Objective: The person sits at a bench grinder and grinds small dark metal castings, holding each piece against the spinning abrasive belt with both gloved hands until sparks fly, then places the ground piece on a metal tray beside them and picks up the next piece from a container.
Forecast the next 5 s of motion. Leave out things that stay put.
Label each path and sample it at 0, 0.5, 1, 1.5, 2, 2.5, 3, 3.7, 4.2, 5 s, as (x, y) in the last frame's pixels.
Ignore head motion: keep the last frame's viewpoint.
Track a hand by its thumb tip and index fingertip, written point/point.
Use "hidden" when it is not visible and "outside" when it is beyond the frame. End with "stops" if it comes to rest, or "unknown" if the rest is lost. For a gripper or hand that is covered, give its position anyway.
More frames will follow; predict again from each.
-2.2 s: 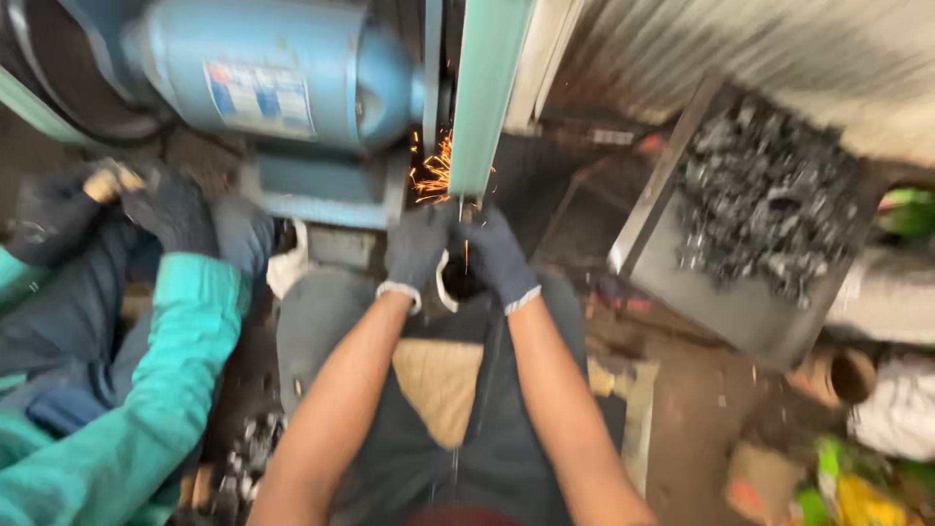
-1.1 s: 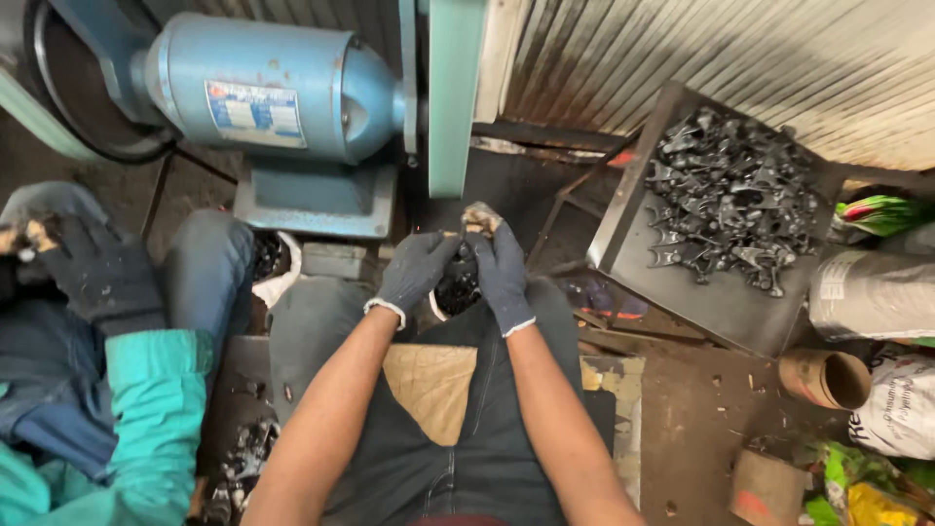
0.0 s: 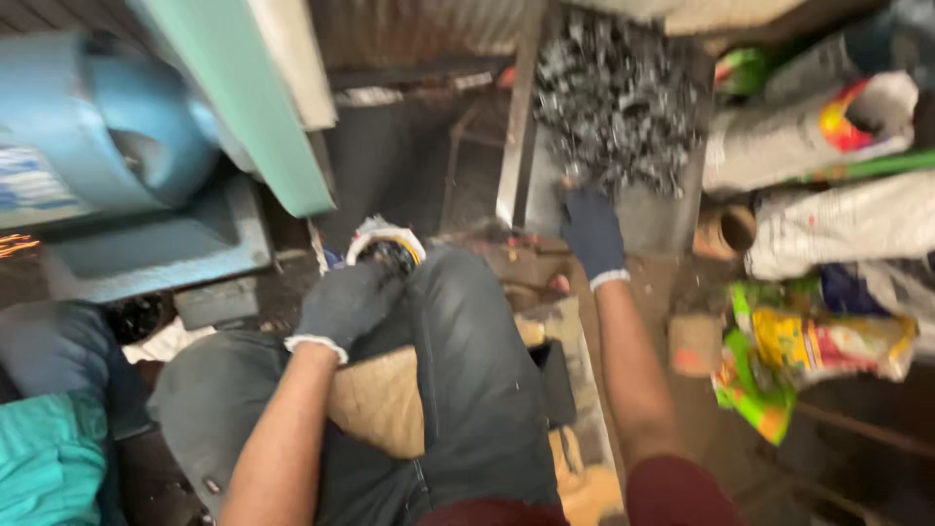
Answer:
small dark metal casting: (573, 181) (381, 285) (357, 257) (315, 219) (349, 236) (343, 210) (332, 227) (338, 205) (339, 241) (326, 211)
left hand: (400, 280)/(388, 281) (363, 270)/(376, 257) (351, 272)/(325, 259) (295, 232)/(289, 227) (349, 238)/(340, 218) (351, 208)/(341, 220) (325, 226)/(321, 220) (337, 207)/(336, 220) (318, 248)/(315, 225) (330, 220)/(325, 233)
right hand: (567, 209)/(567, 185) (385, 269)/(380, 244) (373, 258)/(360, 254) (326, 222)/(318, 214) (369, 236)/(361, 221) (373, 206)/(365, 199) (349, 223)/(346, 220) (358, 208)/(354, 206) (351, 235)/(342, 231) (352, 210)/(344, 211)

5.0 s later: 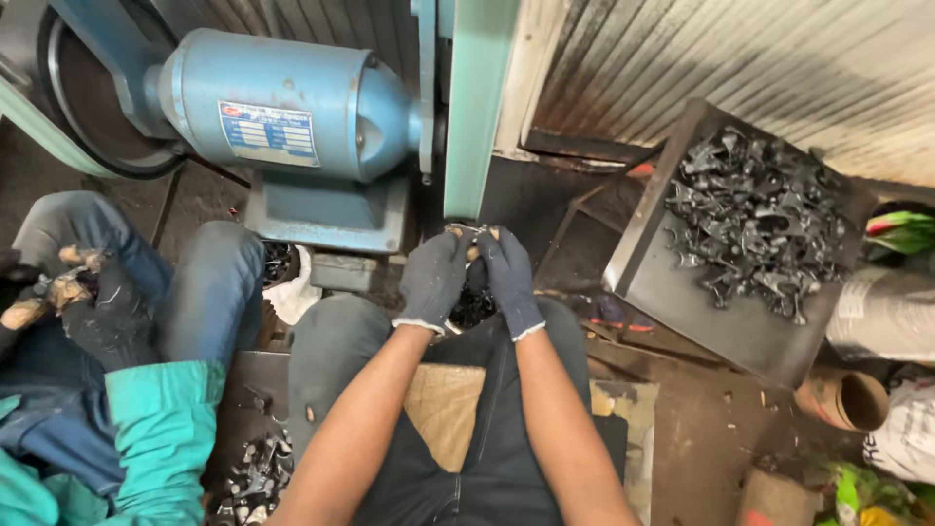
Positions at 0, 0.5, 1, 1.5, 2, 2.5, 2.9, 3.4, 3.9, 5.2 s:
small dark metal casting: (470, 229) (489, 233) (466, 276) (461, 237) (461, 246) (467, 258) (461, 232) hidden hidden hidden
left hand: (465, 240)/(455, 250) (482, 236)/(479, 241) (459, 274)/(467, 281) (450, 234)/(454, 245) (456, 251)/(453, 253) (457, 255)/(457, 266) (453, 233)/(459, 251) (468, 259)/(465, 274) (475, 251)/(485, 240) (502, 315)/(505, 278)
right hand: (484, 237)/(477, 237) (500, 241)/(491, 244) (462, 301)/(462, 262) (455, 244)/(456, 259) (459, 265)/(455, 239) (458, 279)/(459, 242) (458, 238)/(449, 232) (485, 254)/(486, 236) (491, 214)/(497, 198) (608, 280)/(611, 270)

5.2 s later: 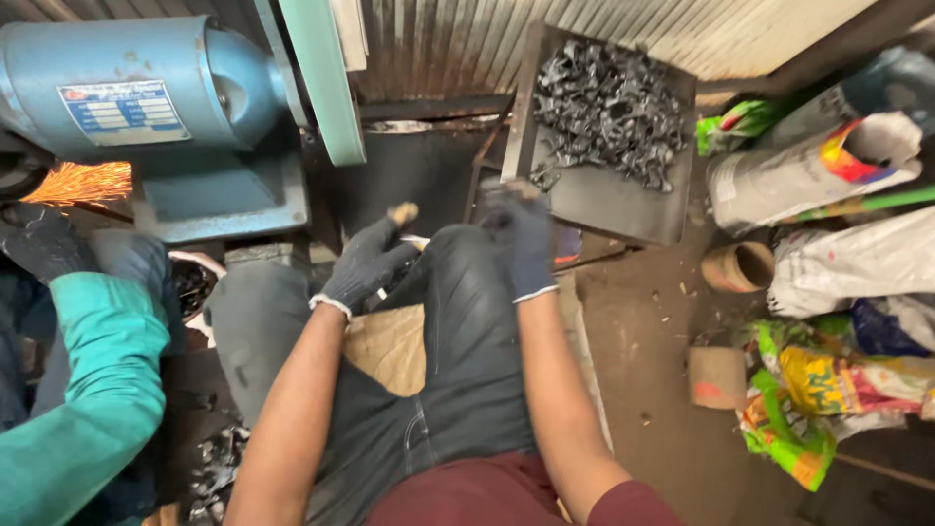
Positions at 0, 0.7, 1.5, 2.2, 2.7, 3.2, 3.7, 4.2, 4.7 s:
small dark metal casting: (500, 197) (398, 225) (366, 194) (360, 187) (374, 201) (354, 191) (372, 180) (375, 199) (358, 185)
left hand: (412, 246)/(408, 215) (388, 238)/(379, 212) (355, 191)/(356, 204) (352, 184)/(351, 200) (371, 202)/(357, 216) (344, 192)/(347, 207) (369, 185)/(366, 191) (352, 202)/(347, 196) (352, 194)/(347, 206)
right hand: (499, 192)/(498, 183) (405, 231)/(395, 226) (374, 196)/(371, 196) (375, 190)/(369, 187) (387, 213)/(384, 206) (366, 198)/(364, 200) (383, 186)/(382, 192) (383, 208)/(379, 205) (368, 190)/(367, 194)

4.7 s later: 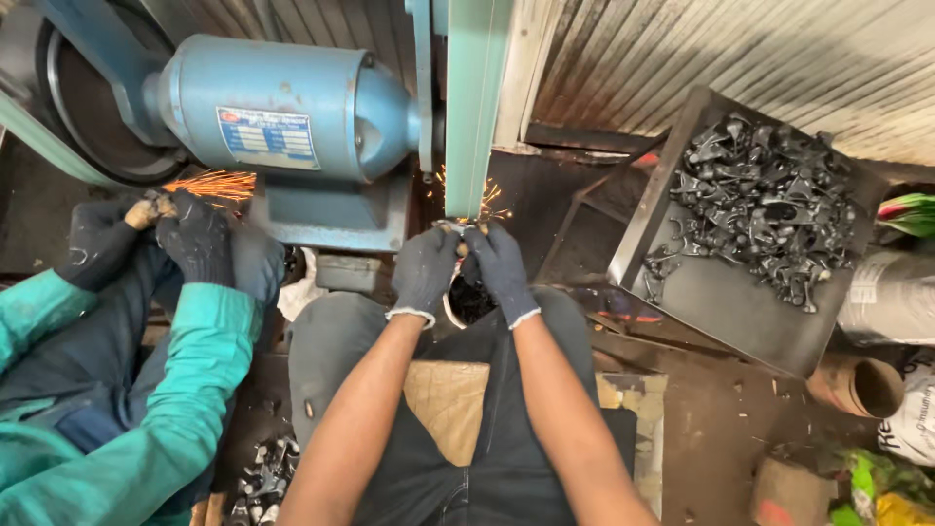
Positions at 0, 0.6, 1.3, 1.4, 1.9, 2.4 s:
small dark metal casting: (463, 225) (493, 227) (477, 270) (472, 253) (462, 229) (462, 232)
left hand: (455, 235)/(446, 243) (484, 230)/(480, 240) (467, 271)/(474, 279) (463, 258)/(468, 273) (457, 241)/(462, 239) (455, 230)/(444, 248)
right hand: (472, 233)/(469, 235) (500, 228)/(495, 228) (468, 298)/(465, 255) (466, 281)/(460, 247) (461, 239)/(453, 232) (458, 240)/(452, 226)

